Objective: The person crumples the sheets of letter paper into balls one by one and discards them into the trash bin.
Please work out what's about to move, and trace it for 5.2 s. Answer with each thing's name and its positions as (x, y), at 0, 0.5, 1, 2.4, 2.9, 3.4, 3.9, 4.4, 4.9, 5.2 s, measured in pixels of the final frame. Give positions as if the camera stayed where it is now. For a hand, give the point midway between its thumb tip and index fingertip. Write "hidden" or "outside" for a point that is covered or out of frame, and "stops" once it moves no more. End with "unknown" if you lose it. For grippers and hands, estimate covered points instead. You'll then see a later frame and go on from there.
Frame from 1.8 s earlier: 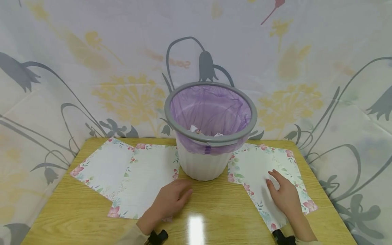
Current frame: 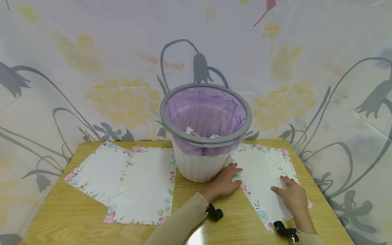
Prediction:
floral-bordered letter paper sheet: (266, 180) (266, 180) (262, 179) (254, 167) (251, 167) (249, 164) (254, 164) (254, 167) (259, 167) (258, 166)
left hand: (243, 174) (242, 173) (245, 175) (249, 179) (248, 176) (246, 177) (246, 180) (245, 184) (243, 181) (242, 180)
right hand: (277, 181) (277, 182) (276, 180) (266, 168) (259, 172) (250, 177) (246, 180) (243, 180) (244, 180) (252, 174)

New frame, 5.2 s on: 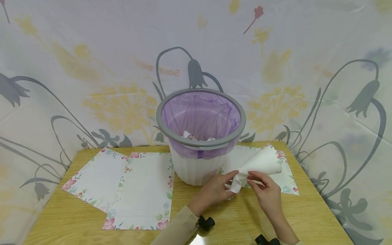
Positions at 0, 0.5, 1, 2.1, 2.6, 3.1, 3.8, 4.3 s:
floral-bordered letter paper sheet: (255, 167) (250, 175) (237, 180) (240, 182) (242, 179) (245, 180) (240, 184) (241, 183)
right hand: (249, 176) (248, 174) (240, 180) (242, 179) (247, 178) (250, 179) (247, 181) (243, 180)

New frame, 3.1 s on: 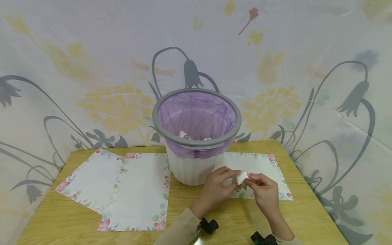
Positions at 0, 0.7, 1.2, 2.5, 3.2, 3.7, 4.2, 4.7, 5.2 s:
floral-bordered letter paper sheet: (241, 179) (236, 183) (236, 182) (234, 183) (232, 182) (234, 187) (230, 191) stops
left hand: (241, 177) (233, 176) (232, 176) (237, 177) (233, 182) (229, 183) (226, 179) (226, 178) (227, 175)
right hand: (245, 178) (243, 180) (239, 179) (242, 177) (241, 179) (240, 178) (240, 183) (236, 184) (235, 184)

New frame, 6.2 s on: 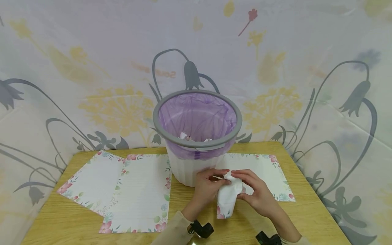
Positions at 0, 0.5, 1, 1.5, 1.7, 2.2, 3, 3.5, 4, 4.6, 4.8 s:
floral-bordered letter paper sheet: (228, 194) (229, 190) (230, 187) (233, 191) (233, 193) (235, 194) (239, 189) (239, 190) (235, 186) (234, 190) (233, 186)
left hand: (231, 177) (233, 178) (232, 185) (229, 189) (229, 190) (225, 192) (229, 184) (230, 182) (233, 184) (231, 189) (231, 186)
right hand: (234, 185) (235, 183) (238, 181) (240, 185) (239, 187) (239, 190) (246, 184) (246, 185) (242, 181) (238, 184) (238, 181)

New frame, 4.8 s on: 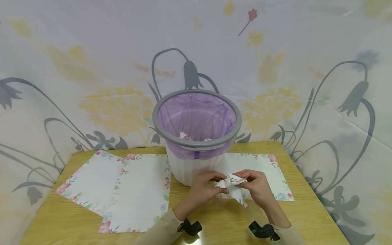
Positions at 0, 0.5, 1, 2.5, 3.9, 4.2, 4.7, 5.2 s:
floral-bordered letter paper sheet: (233, 186) (231, 191) (228, 191) (230, 184) (230, 181) (229, 181) (222, 188) (188, 188)
left hand: (230, 186) (232, 190) (231, 191) (228, 181) (230, 180) (229, 179) (220, 184) (189, 184)
right hand: (237, 181) (235, 184) (231, 183) (235, 183) (234, 180) (235, 180) (235, 180) (239, 169)

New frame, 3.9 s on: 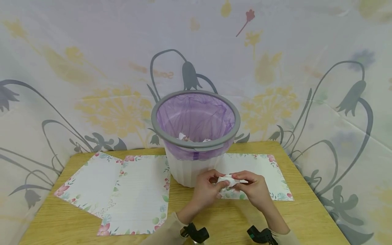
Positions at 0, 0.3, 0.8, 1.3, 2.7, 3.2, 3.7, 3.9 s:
floral-bordered letter paper sheet: (230, 182) (229, 182) (221, 188) (188, 188) (127, 121) (138, 107) (165, 104) (172, 108)
left hand: (230, 180) (229, 180) (220, 185) (189, 185) (127, 121) (138, 105) (165, 103) (173, 106)
right hand: (233, 180) (234, 180) (234, 180) (238, 170) (236, 118) stops

